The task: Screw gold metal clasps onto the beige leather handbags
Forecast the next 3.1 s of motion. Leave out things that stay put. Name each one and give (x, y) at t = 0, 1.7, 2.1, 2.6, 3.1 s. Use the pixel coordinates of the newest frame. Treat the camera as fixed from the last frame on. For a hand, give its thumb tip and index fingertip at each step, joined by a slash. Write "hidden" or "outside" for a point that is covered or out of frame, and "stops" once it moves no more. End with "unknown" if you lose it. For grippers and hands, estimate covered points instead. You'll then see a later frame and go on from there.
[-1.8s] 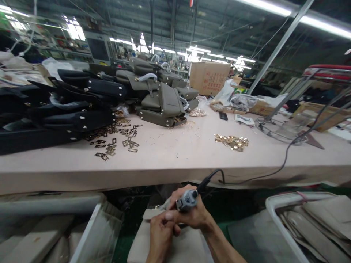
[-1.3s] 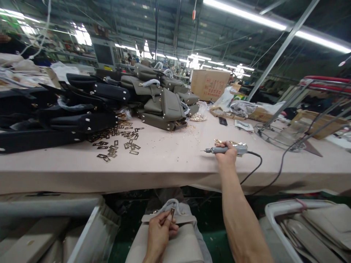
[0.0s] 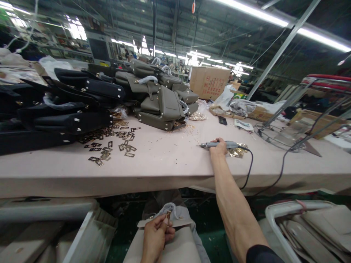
grey electric screwdriver: (220, 145) (219, 179) (194, 212) (186, 216) (164, 229)
beige leather handbag: (165, 245) (165, 259) (167, 260) (166, 258) (155, 262)
left hand: (170, 217)/(169, 216) (170, 222)/(171, 218) (171, 223)/(171, 219) (169, 225)/(171, 219) (166, 221)/(166, 226)
right hand: (218, 139)/(222, 141) (215, 168)/(217, 171) (184, 202)/(188, 204) (174, 208)/(176, 211) (150, 232)/(157, 227)

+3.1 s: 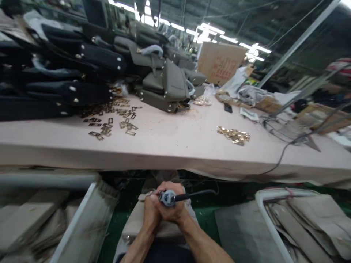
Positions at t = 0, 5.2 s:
grey electric screwdriver: (167, 198) (219, 133)

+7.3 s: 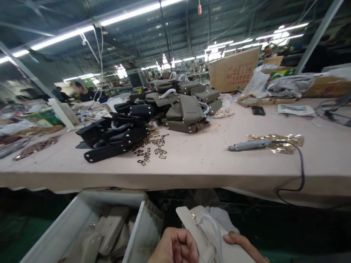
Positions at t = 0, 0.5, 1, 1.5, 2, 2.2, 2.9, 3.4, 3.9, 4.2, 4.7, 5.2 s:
beige leather handbag: (211, 237) (167, 241) (186, 238) (205, 235) (209, 216) (211, 215) (205, 228) (199, 238) (199, 242) stops
gold metal clasp: hidden hidden hidden hidden hidden hidden (278, 150) (212, 204) (198, 214) stops

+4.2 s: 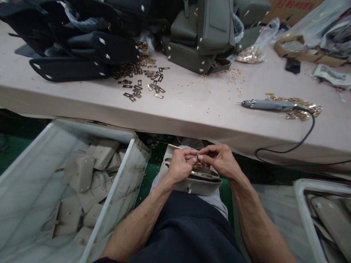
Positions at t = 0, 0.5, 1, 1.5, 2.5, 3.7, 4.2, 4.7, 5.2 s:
beige leather handbag: (192, 177) (193, 176) (193, 177) (198, 175) (191, 178) (191, 176) (189, 180) (184, 185) (181, 179)
gold metal clasp: (197, 157) (198, 157) (197, 158) (202, 154) (195, 154) (195, 148) (192, 139) (187, 145) (188, 148)
left hand: (200, 159)/(202, 154) (199, 156)/(201, 154) (199, 152)/(197, 153) (200, 156)/(201, 154) (201, 155)/(201, 155) (200, 146)/(198, 152) (195, 137)/(192, 140) (188, 144)/(187, 146) (190, 152)/(189, 149)
right hand: (198, 157)/(197, 156) (195, 157)/(200, 156) (199, 164)/(196, 158) (208, 152)/(204, 156) (198, 152)/(196, 154) (195, 143)/(195, 162) unknown

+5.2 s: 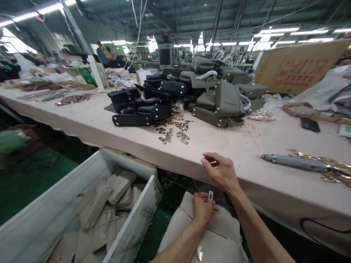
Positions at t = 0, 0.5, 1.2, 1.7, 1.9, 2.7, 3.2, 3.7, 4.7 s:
beige leather handbag: (203, 237) (197, 234) (201, 250) (205, 252) (206, 252) (207, 252) (206, 251) stops
gold clasp backing plate: hidden hidden (212, 186) (215, 200) stops
left hand: (213, 202)/(212, 198) (211, 206)/(210, 201) (213, 200)/(213, 200) (216, 198)/(217, 198) (217, 197)/(217, 200) (217, 203)/(221, 201) (219, 201)/(221, 202) (217, 201)/(220, 200) (217, 204)/(222, 202)

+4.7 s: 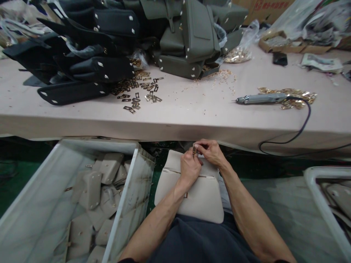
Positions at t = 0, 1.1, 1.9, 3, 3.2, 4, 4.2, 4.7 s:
grey electric screwdriver: (262, 99) (262, 99) (262, 99) (262, 99) (262, 99) (272, 91) (269, 97) (297, 96)
beige leather handbag: (190, 188) (190, 191) (191, 192) (192, 172) (192, 172) (188, 173) (189, 173) (194, 168)
left hand: (196, 155)/(200, 152) (198, 157)/(203, 154) (198, 154)/(202, 156) (197, 147)/(198, 155) (199, 147)/(200, 156) (196, 149)/(198, 158) (196, 149)/(197, 158) (199, 146)/(199, 156)
right hand: (195, 146)/(193, 148) (199, 151)/(195, 150) (198, 150)/(194, 149) (218, 124)/(216, 121) (264, 90)/(262, 92) (267, 82)/(271, 85) (275, 82)/(275, 84) (305, 82)/(309, 87)

